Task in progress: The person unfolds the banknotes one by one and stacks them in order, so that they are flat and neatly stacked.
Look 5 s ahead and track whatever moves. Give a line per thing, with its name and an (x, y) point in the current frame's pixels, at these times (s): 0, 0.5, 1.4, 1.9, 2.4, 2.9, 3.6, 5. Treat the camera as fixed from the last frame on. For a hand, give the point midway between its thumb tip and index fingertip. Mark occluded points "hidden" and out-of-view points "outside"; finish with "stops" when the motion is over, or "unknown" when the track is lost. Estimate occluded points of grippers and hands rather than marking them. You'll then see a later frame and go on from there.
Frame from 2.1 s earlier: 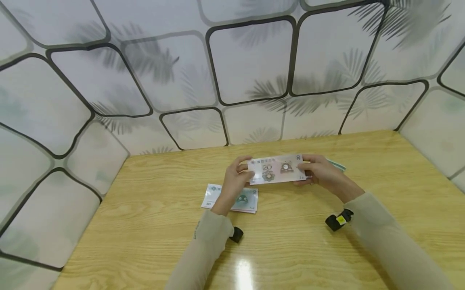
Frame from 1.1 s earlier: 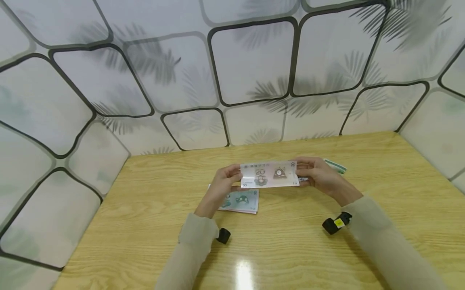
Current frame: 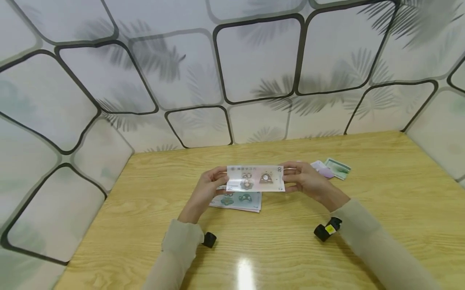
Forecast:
pinkish-brown 20 banknote: (256, 179) (249, 181) (240, 188) (236, 191) (236, 192) (236, 194) stops
left hand: (230, 173) (224, 172) (214, 171) (215, 174) (216, 176) (214, 177) (210, 179) (239, 164)
right hand: (277, 173) (272, 172) (263, 176) (260, 179) (259, 181) (259, 183) (264, 179) (314, 154)

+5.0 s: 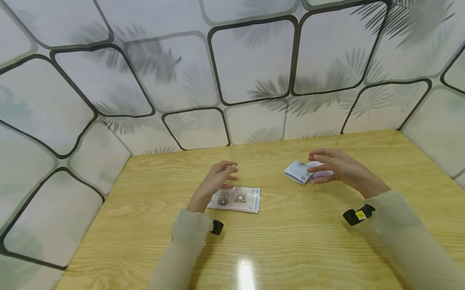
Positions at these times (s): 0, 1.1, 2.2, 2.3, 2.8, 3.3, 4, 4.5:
left hand: (236, 165) (264, 163) (283, 162) (284, 164) (291, 173) (287, 161) (274, 160) (269, 161)
right hand: (310, 154) (319, 154) (317, 157) (318, 157) (312, 159) (310, 162) (310, 167) (311, 161)

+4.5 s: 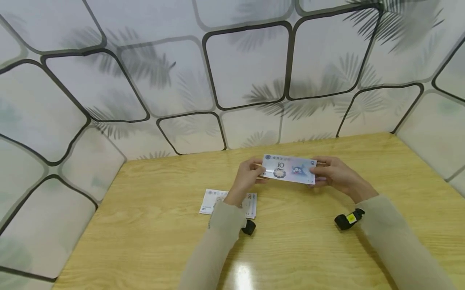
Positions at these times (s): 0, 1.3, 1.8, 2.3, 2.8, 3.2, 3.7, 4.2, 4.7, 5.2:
blue 10 banknote: (289, 169) (275, 172) (270, 174) (267, 175) (261, 178) (255, 182) (248, 185) (237, 185) (232, 188) (229, 193)
left hand: (265, 165) (249, 168) (244, 170) (241, 171) (236, 175) (230, 178) (222, 181) (212, 179) (205, 179) (205, 182)
right hand: (307, 164) (296, 166) (294, 167) (291, 169) (286, 172) (280, 177) (272, 180) (261, 181) (259, 182) (256, 185)

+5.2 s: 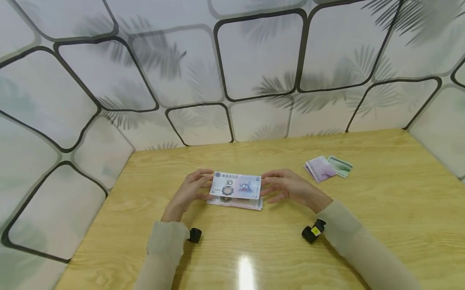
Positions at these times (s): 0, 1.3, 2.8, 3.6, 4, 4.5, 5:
blue 10 banknote: (236, 185) (235, 196) (241, 194) stops
left hand: (212, 174) (214, 180) (214, 181) (227, 168) (244, 164) (260, 164) (272, 162)
right hand: (263, 179) (267, 181) (266, 179) (289, 162) (304, 157) (324, 155) (333, 154)

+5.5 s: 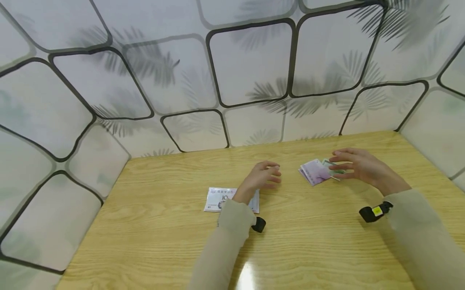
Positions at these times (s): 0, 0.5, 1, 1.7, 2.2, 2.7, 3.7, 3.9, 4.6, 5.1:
purple 5 banknote: (315, 172) (315, 172) (315, 172) (301, 174) (302, 174) (302, 176) (291, 167) (289, 167) (282, 169) (279, 170)
left hand: (279, 166) (290, 169) (295, 171) (290, 164) (295, 171) (293, 177) (270, 167) (267, 167) (262, 167) (258, 167)
right hand: (331, 155) (329, 156) (326, 158) (312, 162) (313, 157) (310, 160) (308, 159) (307, 159) (301, 163) (297, 164)

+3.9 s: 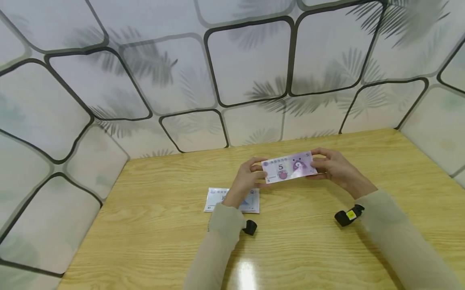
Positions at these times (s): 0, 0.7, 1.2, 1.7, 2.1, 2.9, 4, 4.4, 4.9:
purple 5 banknote: (289, 167) (282, 169) (279, 169) (274, 171) (271, 172) (257, 180) (246, 183) (238, 190) (233, 196)
left hand: (267, 166) (261, 166) (257, 167) (254, 167) (249, 170) (235, 166) (228, 180) (220, 183) (216, 187)
right hand: (307, 159) (301, 163) (297, 163) (294, 164) (290, 166) (276, 169) (266, 179) (257, 185) (253, 189)

